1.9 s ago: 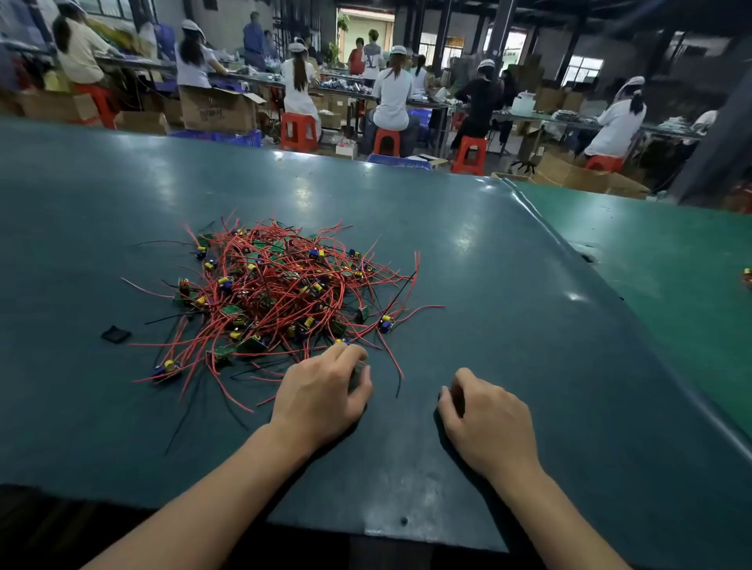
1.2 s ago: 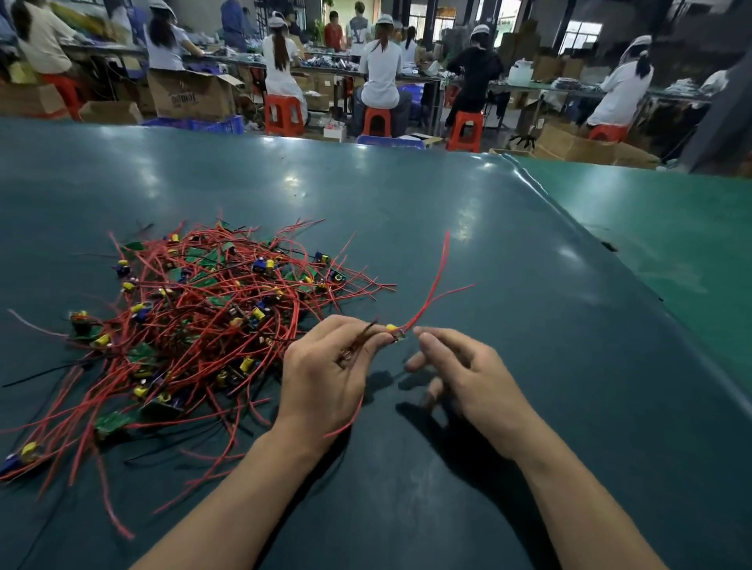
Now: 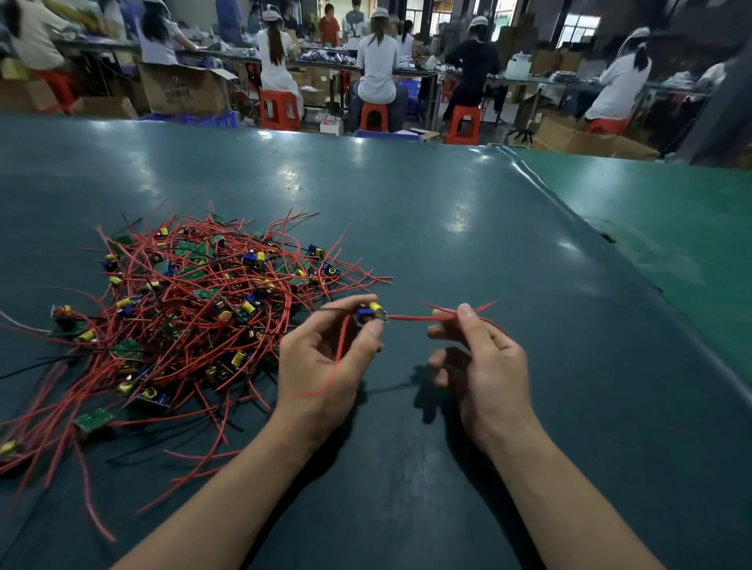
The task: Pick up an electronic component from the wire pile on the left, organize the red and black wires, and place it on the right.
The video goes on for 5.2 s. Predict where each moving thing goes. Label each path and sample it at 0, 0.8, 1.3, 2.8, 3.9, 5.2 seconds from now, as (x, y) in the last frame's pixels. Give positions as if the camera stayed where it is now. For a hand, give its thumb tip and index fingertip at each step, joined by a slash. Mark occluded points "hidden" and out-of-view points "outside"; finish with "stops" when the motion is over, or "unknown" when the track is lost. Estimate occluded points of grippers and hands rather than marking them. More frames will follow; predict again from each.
small circuit board with red and black wires: (370, 314) (399, 361) (407, 367) (401, 363) (394, 328) (402, 335)
left hand: (380, 322)/(374, 299) (400, 356)/(415, 364) (410, 351)/(431, 382) (411, 355)/(424, 373) (408, 335)/(404, 341) (383, 315)/(390, 361)
right hand: (456, 306)/(434, 318) (414, 342)/(390, 345) (417, 338)/(424, 344) (443, 319)/(410, 338) (415, 334)/(402, 334) (404, 347)/(399, 361)

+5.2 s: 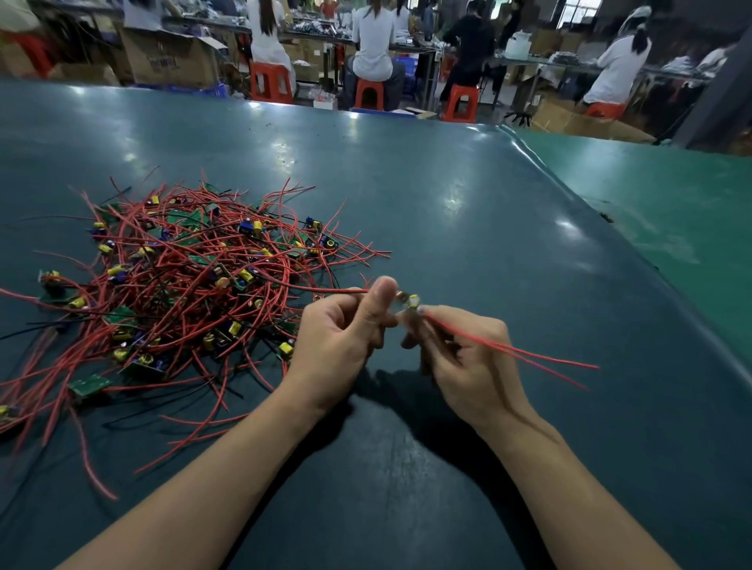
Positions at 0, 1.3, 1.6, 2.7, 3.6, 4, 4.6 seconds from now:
small circuit board with red and black wires: (407, 301) (583, 332) stops
small circuit board with red and black wires: hidden (346, 303) (427, 309) (383, 289) (408, 345) (386, 347) (381, 354)
left hand: (388, 280)/(392, 328) (339, 292)/(327, 299) (396, 295)/(407, 283) (378, 295)/(385, 286) (409, 326)/(419, 350) (399, 335)/(414, 360) (404, 336)/(403, 371)
right hand: (408, 314)/(401, 329) (471, 283)/(454, 309) (437, 284)/(404, 314) (412, 328)/(392, 289) (419, 312)/(417, 326) (438, 290)/(431, 301) (420, 316)/(390, 309)

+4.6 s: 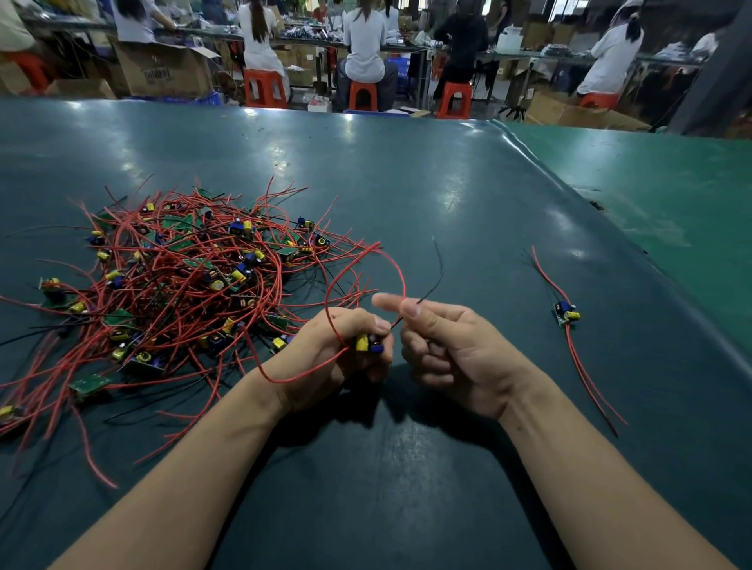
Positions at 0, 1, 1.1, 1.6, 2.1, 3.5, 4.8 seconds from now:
small circuit board with red and black wires: (370, 344) (368, 342) (369, 344) (370, 330) (370, 353) (395, 303) (383, 300)
left hand: (390, 325)/(389, 358) (387, 327)/(384, 354) (394, 332)/(386, 358) (389, 314)/(396, 330) (398, 335)/(396, 365) (404, 311)/(387, 328) (396, 303)/(373, 326)
right hand: (404, 304)/(375, 299) (462, 271)/(459, 267) (463, 276)/(463, 269) (406, 295)/(378, 300) (491, 265)/(487, 266) (405, 286)/(392, 299) (457, 259)/(421, 280)

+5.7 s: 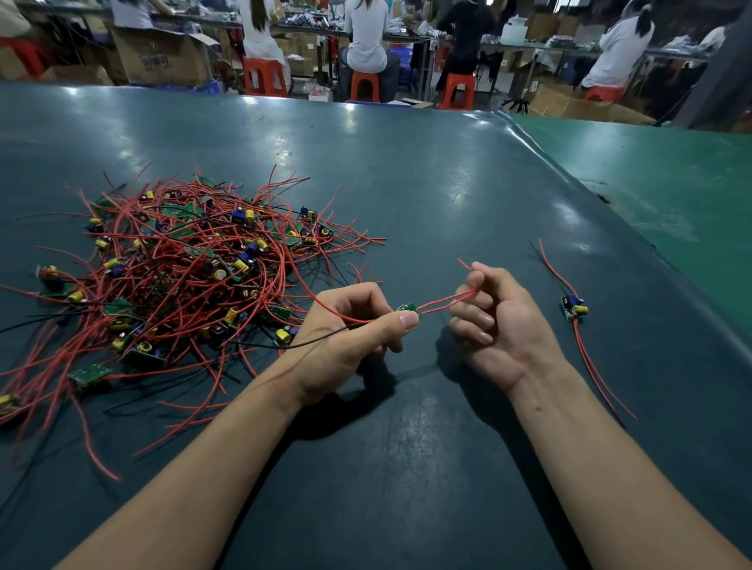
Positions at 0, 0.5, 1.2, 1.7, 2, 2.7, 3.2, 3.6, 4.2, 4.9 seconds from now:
small circuit board with red and black wires: (407, 310) (403, 311) (399, 291) (404, 293) (547, 281) (559, 300) stops
small circuit board with red and black wires: hidden hidden hidden hidden hidden hidden (431, 279) (445, 268) (407, 297) (394, 295)
left hand: (414, 316)/(389, 333) (411, 320)/(386, 337) (397, 293)/(381, 320) (406, 302)/(385, 316) (397, 296)/(382, 326) (283, 272)/(275, 263) (400, 313)/(407, 305) (328, 257)/(330, 266) (407, 311)/(407, 284) (393, 301)/(391, 298)
right hand: (468, 265)/(474, 280) (485, 263)/(480, 274) (390, 305)/(389, 303) (409, 286)/(410, 323) (551, 271)/(526, 280) (477, 261)/(456, 283) (439, 265)/(421, 284) (453, 266)/(436, 272) (414, 283)/(394, 309) (399, 293)/(400, 297)

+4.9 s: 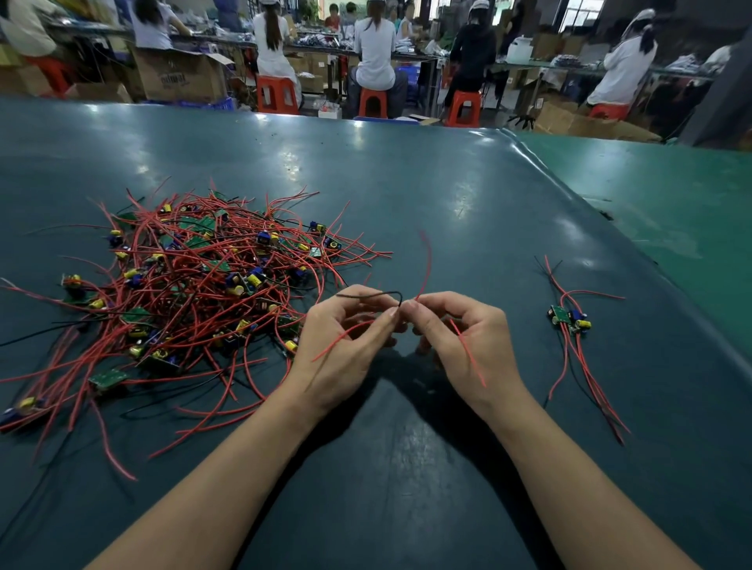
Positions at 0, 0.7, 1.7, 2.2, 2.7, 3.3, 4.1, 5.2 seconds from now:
small circuit board with red and black wires: (399, 308) (382, 289) (399, 298) (388, 295) (411, 318) (415, 333) (418, 345) (411, 335)
left hand: (398, 313)/(397, 310) (369, 284)/(369, 284) (398, 310)/(408, 298) (387, 301)/(390, 292) (402, 318)/(416, 325) (416, 325)/(421, 340) (428, 341)/(430, 352) (419, 330)/(419, 343)
right hand: (405, 306)/(405, 310) (408, 316)/(393, 292) (419, 295)/(413, 283) (401, 311)/(403, 288) (425, 301)/(401, 295) (419, 295)/(404, 311) (472, 277)/(454, 284) (433, 297)/(412, 320)

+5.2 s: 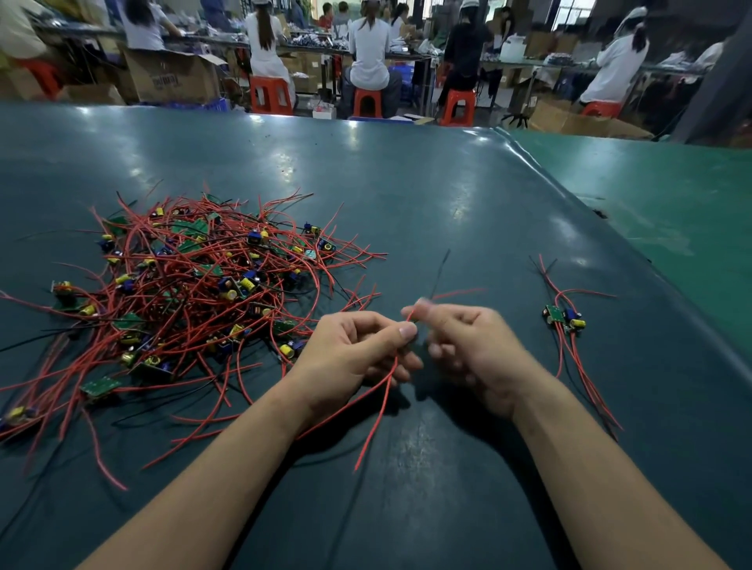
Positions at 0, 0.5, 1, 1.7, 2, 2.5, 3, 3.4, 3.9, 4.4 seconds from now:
small circuit board with red and black wires: (405, 337) (407, 357) (353, 272) (372, 289) (399, 289) (379, 288) (354, 268) (400, 294) (584, 330) (619, 349)
left hand: (413, 332)/(413, 345) (421, 351)/(417, 365) (353, 278)/(364, 279) (389, 298)/(372, 308) (398, 297)/(405, 299) (377, 287)/(376, 291) (353, 272)/(356, 280) (390, 296)/(395, 301) (376, 302)/(375, 320) (337, 314)/(340, 310)
right hand: (428, 298)/(407, 321) (472, 278)/(458, 287) (382, 328)/(383, 306) (389, 316)/(389, 284) (427, 289)/(402, 294) (467, 270)/(452, 279) (463, 286)/(451, 284) (397, 310)/(384, 319) (540, 286)/(511, 299) (486, 277)/(462, 303)

